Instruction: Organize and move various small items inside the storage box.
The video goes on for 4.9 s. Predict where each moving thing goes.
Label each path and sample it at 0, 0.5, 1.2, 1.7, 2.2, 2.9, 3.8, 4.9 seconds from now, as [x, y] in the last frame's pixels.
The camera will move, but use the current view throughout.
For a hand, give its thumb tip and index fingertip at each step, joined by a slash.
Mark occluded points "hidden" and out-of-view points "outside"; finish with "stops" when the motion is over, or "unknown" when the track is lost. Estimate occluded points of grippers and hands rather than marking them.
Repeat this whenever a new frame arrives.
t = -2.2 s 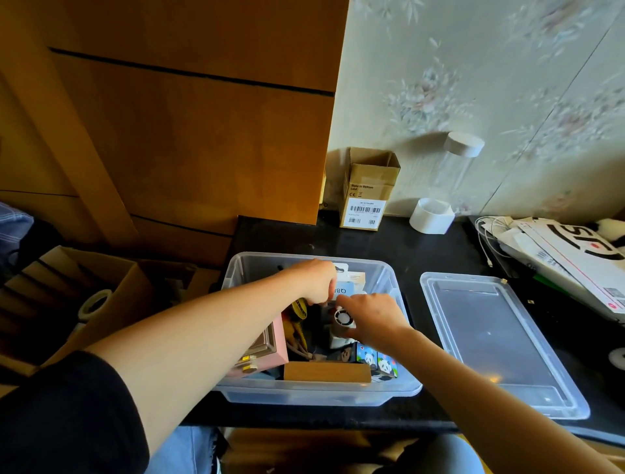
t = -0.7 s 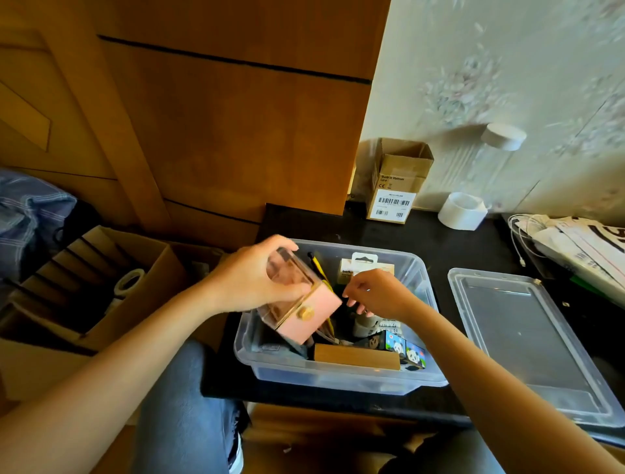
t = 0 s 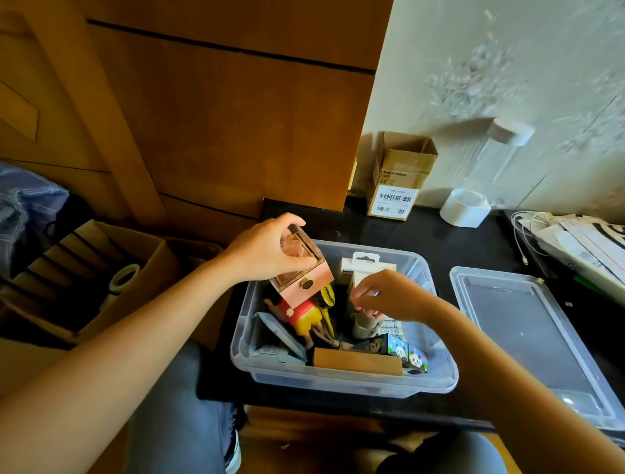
pink box with clear lid and rose: [299, 268] [291, 228] [291, 242] [288, 242] [283, 222] [308, 281] [296, 254] [278, 247]
cartoon boy figurine in red shirt: [302, 314] [302, 314] [302, 314] [296, 304] [345, 278] [404, 285] [392, 299] [392, 299]
light blue wet wipe packets: [281, 337] [281, 337] [281, 337] [281, 337] [281, 337] [281, 337] [276, 330] [305, 258]
left hand: [315, 258]/[307, 221] [274, 198]/[275, 202] [280, 212]/[277, 207] [272, 214]/[265, 206] [253, 197]/[258, 195] [305, 259]/[297, 237] [269, 229]/[272, 226] [246, 226]/[263, 229]
right hand: [357, 293]/[349, 295] [345, 270]/[340, 277] [353, 287]/[335, 287] [296, 309]/[303, 282] [336, 281]/[346, 261] [396, 286]/[422, 269] [281, 360]/[271, 317] [293, 299]/[296, 283]

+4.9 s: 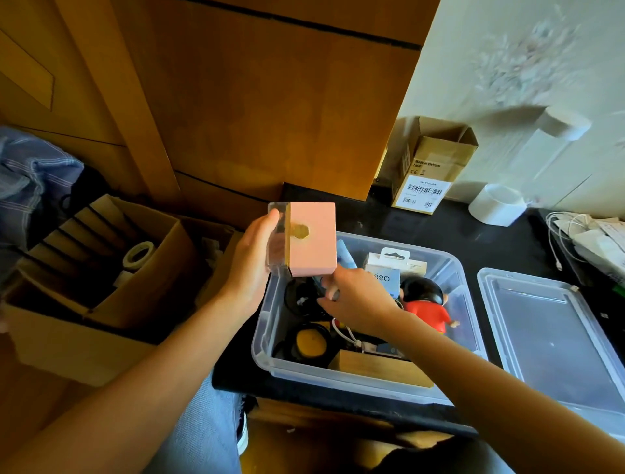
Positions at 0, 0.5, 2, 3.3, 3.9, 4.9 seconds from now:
pink box with clear lid and rose: [304, 238] [310, 239] [303, 239] [328, 333] [318, 343] [318, 342]
light blue wet wipe packets: [344, 258] [345, 271] stops
yellow and black tape measure: [311, 343] [311, 343] [299, 329] [344, 288] [341, 289] [339, 301]
coiled black cable: [305, 297] [294, 295] [295, 291] hidden [316, 271] [319, 278]
left hand: [272, 215]/[289, 219] [285, 216]/[293, 219] [277, 214]/[296, 219] [341, 321]/[363, 275] [324, 351]/[352, 313] [311, 348]/[324, 305]
right hand: [316, 294]/[320, 277] [311, 318]/[301, 302] [294, 339]/[282, 305] [327, 291]/[325, 276] [330, 296]/[321, 275] [335, 311]/[316, 286]

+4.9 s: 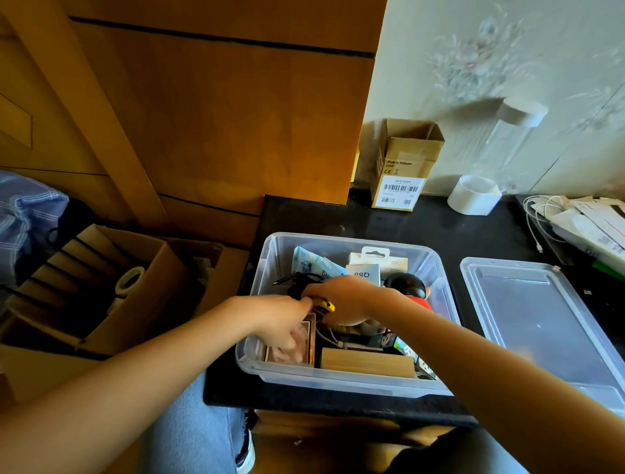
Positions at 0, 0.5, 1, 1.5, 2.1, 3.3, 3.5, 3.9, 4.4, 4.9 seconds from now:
pink box with clear lid and rose: [291, 345] [286, 364] [286, 364] [286, 364] [286, 364] [286, 364] [286, 364] hidden hidden hidden
green panda puzzle cube: [410, 353] [410, 353] [410, 353] [422, 346] [350, 289] [291, 336] stops
yellow and black tape measure: [322, 305] [307, 301] [312, 305] [309, 309] hidden [299, 309] [299, 309] [306, 299] [310, 271] [306, 298]
coiled black cable: [301, 284] [297, 285] [297, 285] [297, 285] [297, 285] [297, 285] [297, 285] [297, 286] [307, 255] [301, 285]
left hand: [297, 354]/[308, 310] [286, 323]/[290, 322] [298, 291]/[313, 285] [292, 280]/[308, 280] [330, 279]/[332, 261] [292, 315]/[286, 300] [288, 318]/[288, 304] [287, 305]/[298, 302] [308, 278]/[310, 230] [299, 296]/[302, 278]
right hand: [319, 314]/[299, 293] [319, 299]/[300, 270] [395, 341]/[402, 326] [396, 332]/[400, 317] [381, 271]/[373, 265] [311, 324]/[305, 302] [342, 295]/[333, 286] [314, 306]/[307, 278] [318, 280]/[321, 265] [337, 276]/[331, 257]

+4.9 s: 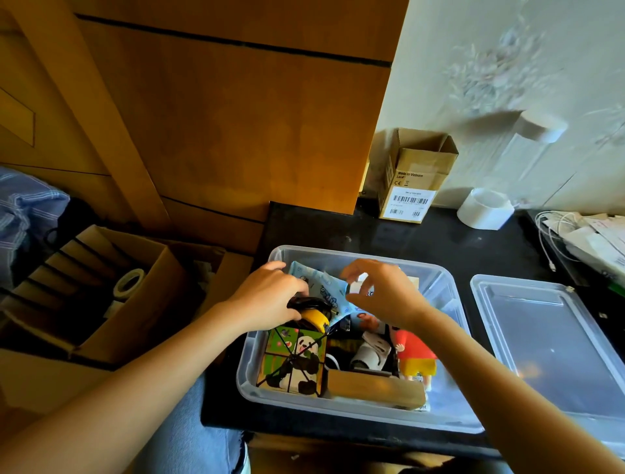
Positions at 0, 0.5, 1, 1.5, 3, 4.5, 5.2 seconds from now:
light blue wet wipe packets: [322, 290] [316, 273] [338, 286] [336, 284] [321, 312] [260, 258] [241, 257]
yellow and black tape measure: [312, 318] [314, 320] [313, 324] [313, 324] hidden [412, 310] [359, 345]
coiled black cable: [308, 305] [315, 310] [321, 336] [321, 336] hidden [383, 316] [366, 347]
left hand: [304, 314]/[307, 294] [312, 311]/[318, 297] [323, 271]/[327, 242] [295, 260]/[303, 254] [349, 320]/[348, 300] [283, 260]/[276, 249] [263, 263]/[256, 250]
right hand: [345, 294]/[339, 274] [326, 278]/[327, 265] [344, 269]/[340, 244] [376, 250]/[373, 248] [321, 255]/[319, 258] [394, 310]/[381, 282] [302, 300]/[310, 299]

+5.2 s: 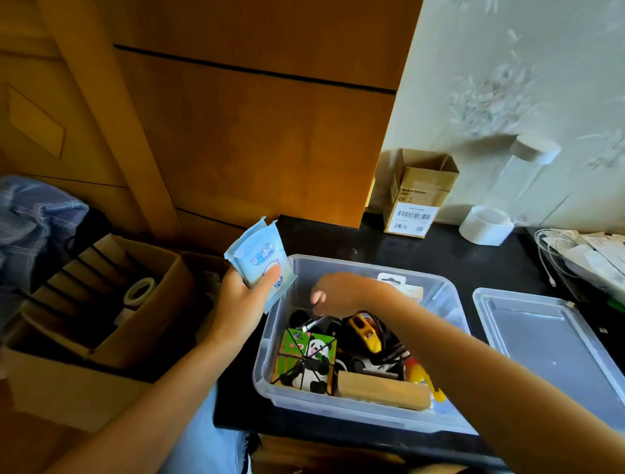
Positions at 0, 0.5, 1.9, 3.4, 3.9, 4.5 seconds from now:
cartoon boy figurine in red shirt: [418, 371] [418, 371] [418, 371] [418, 371] [445, 378] [480, 399]
light blue wet wipe packets: [261, 262] [250, 263] [320, 312] [315, 321] stops
small blue Q88 box: [374, 308] [374, 308] [360, 309] [372, 311] [372, 311] [377, 308]
left hand: [280, 269]/[272, 257] [272, 271]/[262, 257] [305, 306]/[302, 307] [312, 315]/[309, 328] [333, 307]/[341, 308] [369, 324]/[372, 287]
right hand: [314, 306]/[320, 306] [294, 329]/[306, 322] [363, 318]/[345, 308] [403, 327]/[415, 318] [388, 337]/[417, 327] [402, 307]/[443, 316]

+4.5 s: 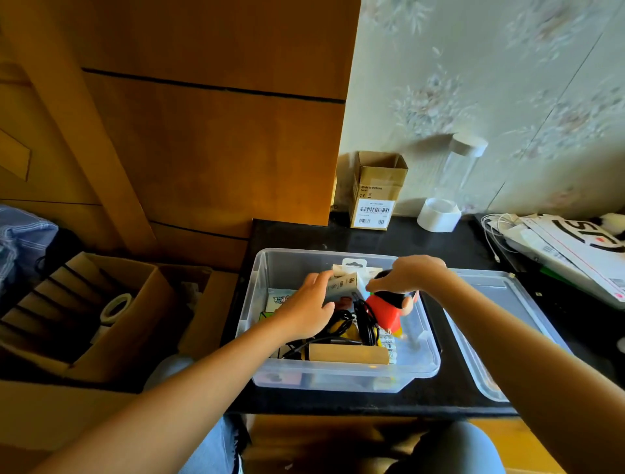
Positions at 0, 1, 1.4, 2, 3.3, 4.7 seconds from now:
cartoon boy figurine in red shirt: [388, 306] [403, 299] [406, 266] [354, 275] [283, 277] [300, 287]
coiled black cable: [354, 323] [347, 312] [348, 316] [342, 319] stops
small blue Q88 box: [342, 287] [354, 280] [362, 284] hidden hidden [334, 287]
left hand: [334, 300]/[335, 269] [357, 290]/[362, 279] [372, 303]/[359, 255] [340, 266]/[361, 303] [266, 262]/[281, 249] [308, 282]/[311, 273]
right hand: [362, 283]/[397, 287] [389, 270]/[416, 271] [417, 237]/[417, 251] [384, 241]/[371, 241] [280, 287]/[284, 254] [349, 273]/[364, 296]

